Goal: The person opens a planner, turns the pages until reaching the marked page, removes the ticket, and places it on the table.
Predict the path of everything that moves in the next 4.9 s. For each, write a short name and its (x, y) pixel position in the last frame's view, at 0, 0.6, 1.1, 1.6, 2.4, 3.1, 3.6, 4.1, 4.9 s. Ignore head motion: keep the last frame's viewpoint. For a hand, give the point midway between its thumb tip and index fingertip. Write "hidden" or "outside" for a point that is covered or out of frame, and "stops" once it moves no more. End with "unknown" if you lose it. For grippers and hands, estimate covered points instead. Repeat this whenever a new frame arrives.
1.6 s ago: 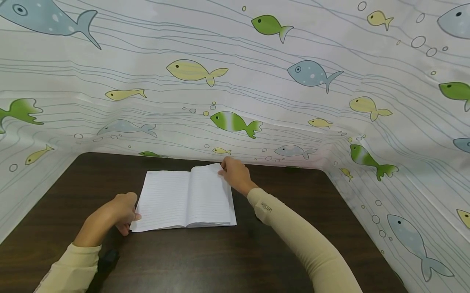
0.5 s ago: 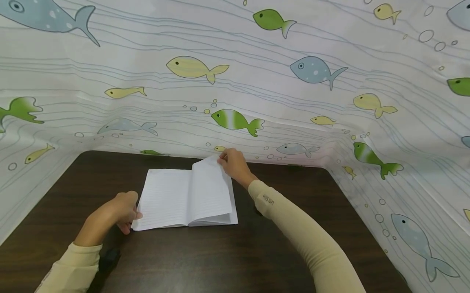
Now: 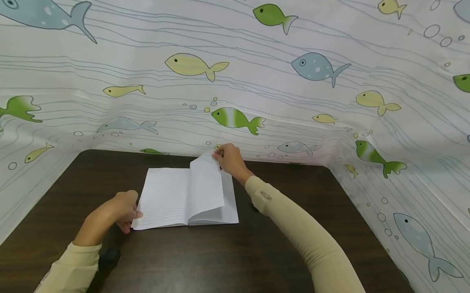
right hand: (209, 155) (202, 153) (195, 152) (184, 154) (170, 160) (160, 164) (155, 190) (155, 195) (170, 182)

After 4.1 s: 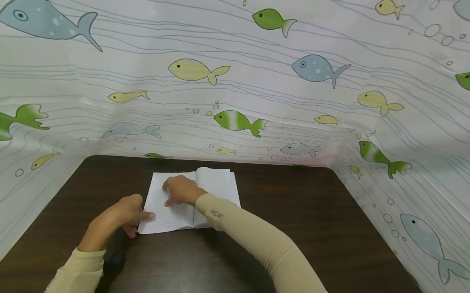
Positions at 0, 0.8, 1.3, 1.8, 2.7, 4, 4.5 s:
right hand: (159, 199) (174, 185) (206, 178) (220, 183) (221, 180) (223, 177) (225, 179)

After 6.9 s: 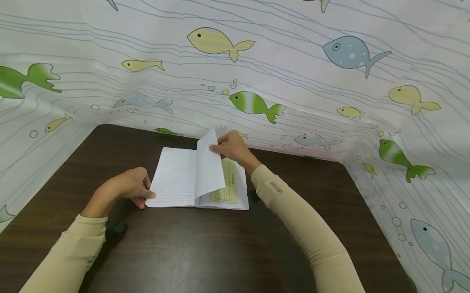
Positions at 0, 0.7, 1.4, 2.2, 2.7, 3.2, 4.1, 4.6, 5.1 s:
right hand: (207, 147) (184, 147) (167, 154) (161, 168) (156, 173) (156, 175) (159, 176) (170, 167) (186, 159)

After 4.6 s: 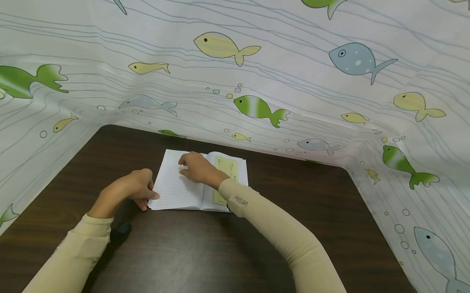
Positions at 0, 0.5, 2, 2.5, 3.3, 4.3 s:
pale yellow paper ticket: (227, 175) (227, 175) (227, 175) (227, 175) (227, 185) (230, 185)
right hand: (174, 169) (190, 161) (224, 169) (224, 169) (226, 166) (232, 162)

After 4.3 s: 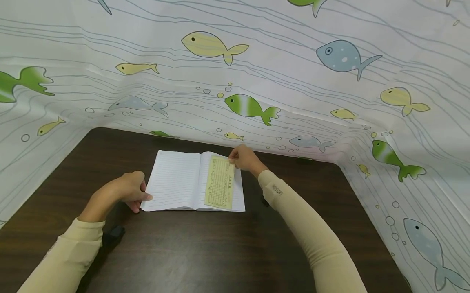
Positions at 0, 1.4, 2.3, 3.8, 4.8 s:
pale yellow paper ticket: (220, 183) (255, 172) (270, 187) (267, 185) (268, 180)
right hand: (225, 162) (264, 155) (277, 172) (275, 168) (257, 160)

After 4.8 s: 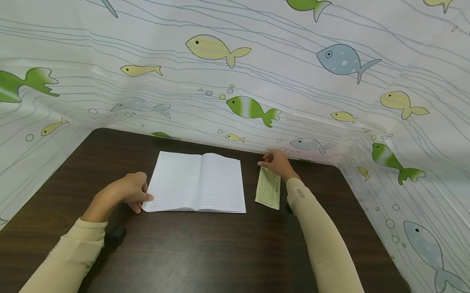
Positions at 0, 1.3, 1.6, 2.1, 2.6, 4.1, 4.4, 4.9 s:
lined planner with light blue cover: (198, 183) (198, 183) (198, 182) (197, 181) (197, 181) (213, 178) (218, 178) (220, 178)
left hand: (141, 197) (142, 197) (142, 196) (141, 195) (140, 195) (186, 168) (201, 165) (223, 171)
right hand: (258, 162) (233, 168) stops

